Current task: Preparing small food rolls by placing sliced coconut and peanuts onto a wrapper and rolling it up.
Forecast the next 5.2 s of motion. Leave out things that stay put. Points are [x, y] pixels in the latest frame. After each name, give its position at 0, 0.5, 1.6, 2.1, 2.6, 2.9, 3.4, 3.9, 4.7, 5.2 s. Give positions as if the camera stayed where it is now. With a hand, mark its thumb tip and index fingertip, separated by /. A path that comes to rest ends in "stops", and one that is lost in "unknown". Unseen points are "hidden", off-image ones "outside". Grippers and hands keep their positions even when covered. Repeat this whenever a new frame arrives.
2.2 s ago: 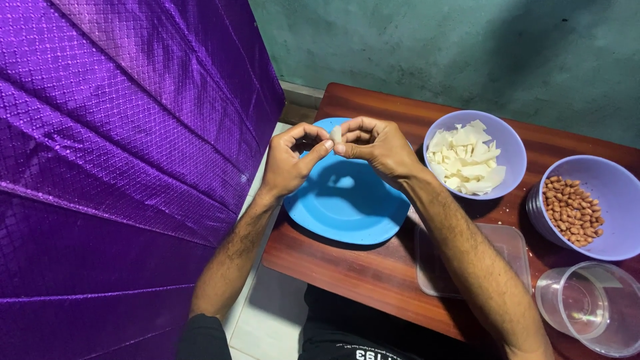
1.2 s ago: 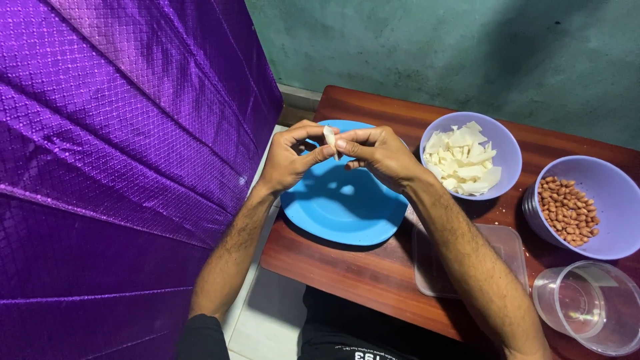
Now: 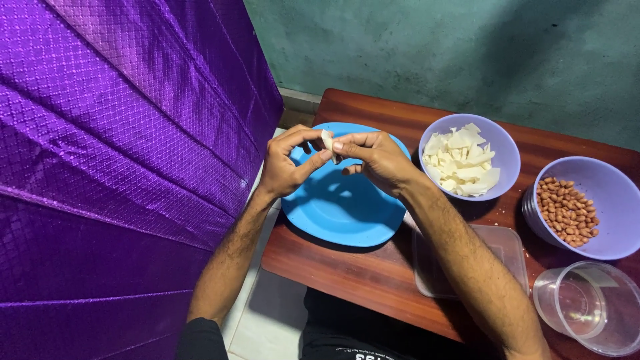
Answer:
small white food roll: [328, 142] [327, 150] [321, 153] [322, 152] [325, 153] [328, 153] stops
left hand: [332, 152]/[329, 137] [332, 159]/[334, 128] [314, 159]/[312, 149] [316, 160]/[316, 151] [328, 146]/[315, 149] [382, 164]/[368, 162] [440, 159]/[443, 150] [436, 164]/[441, 151] [461, 147]/[452, 146] [477, 143]/[477, 139]
right hand: [333, 143]/[329, 148] [330, 148]/[325, 153] [327, 150]/[324, 147] [330, 144]/[329, 140] [339, 101]/[342, 97] [450, 126]/[452, 114] [458, 187]/[460, 161] [491, 157]/[495, 142] [492, 167]/[492, 152] [491, 148]/[484, 133]

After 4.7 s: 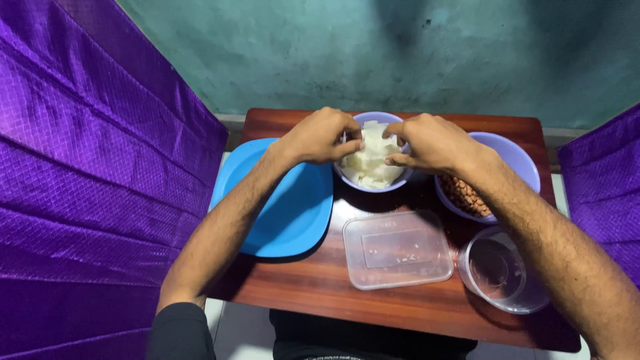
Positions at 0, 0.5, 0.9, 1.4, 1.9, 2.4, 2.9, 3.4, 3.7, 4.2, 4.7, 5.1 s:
thin white wrapper piece: hidden [375, 138] [376, 146] [379, 148] [372, 147] [372, 152] [373, 187] [374, 266] [387, 257] [383, 261] [378, 268] [382, 266]
left hand: [359, 145]/[353, 146] [368, 139]/[368, 136] [366, 144]/[372, 137] [366, 148]/[376, 134] [364, 144]/[370, 125] [370, 148]/[373, 125] [376, 185]/[380, 155] [381, 271]/[386, 232] [378, 276]/[383, 259] [368, 285]/[368, 280] [365, 290]/[370, 271] [372, 292]/[373, 269]
right hand: [393, 158]/[393, 144] [385, 142]/[376, 129] [386, 137]/[372, 136] [386, 135]/[379, 135] [393, 152]/[379, 136] [382, 149]/[377, 142] [386, 191]/[380, 178] [389, 283]/[378, 273] [397, 270]/[390, 260] [387, 271]/[382, 267] [380, 277]/[379, 271] [380, 277]/[381, 270]

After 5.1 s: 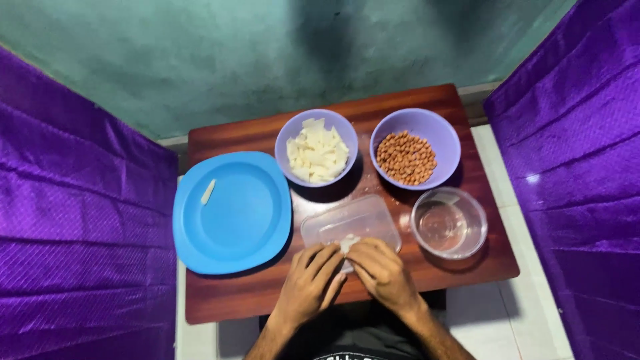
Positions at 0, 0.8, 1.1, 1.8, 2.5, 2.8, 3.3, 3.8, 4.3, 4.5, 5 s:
left hand: [345, 273]/[341, 253] [348, 268]/[344, 248] [352, 265]/[347, 249] [352, 257]/[349, 251] [357, 258]/[348, 247] [359, 258]/[349, 245] [364, 258]/[351, 241] [405, 206]/[402, 189] [395, 174]/[391, 158] [392, 168]/[389, 149] [403, 181]/[411, 152]
right hand: [349, 258]/[348, 252] [352, 257]/[350, 251] [355, 265]/[348, 254] [365, 260]/[352, 247] [422, 160]/[421, 157] [400, 155]/[402, 153] [415, 152]/[401, 136] [399, 165]/[397, 160] [415, 144]/[410, 146] [433, 132]/[429, 129] [439, 151]/[439, 146]

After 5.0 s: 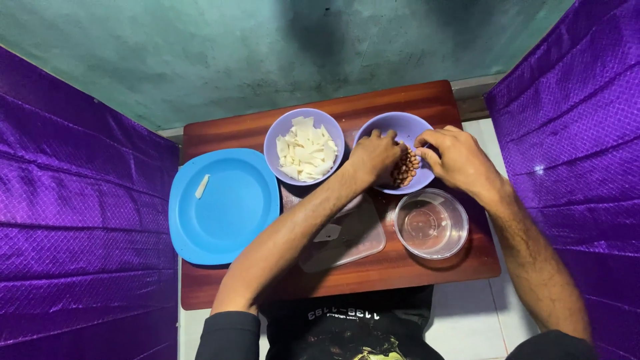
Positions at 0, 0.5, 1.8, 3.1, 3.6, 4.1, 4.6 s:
left hand: [389, 177]/[398, 149] [393, 150]/[400, 142] [319, 251]/[320, 246] stops
right hand: [419, 152]/[419, 147] [417, 138]/[415, 134] [329, 242]/[326, 238] [327, 251]/[328, 249] stops

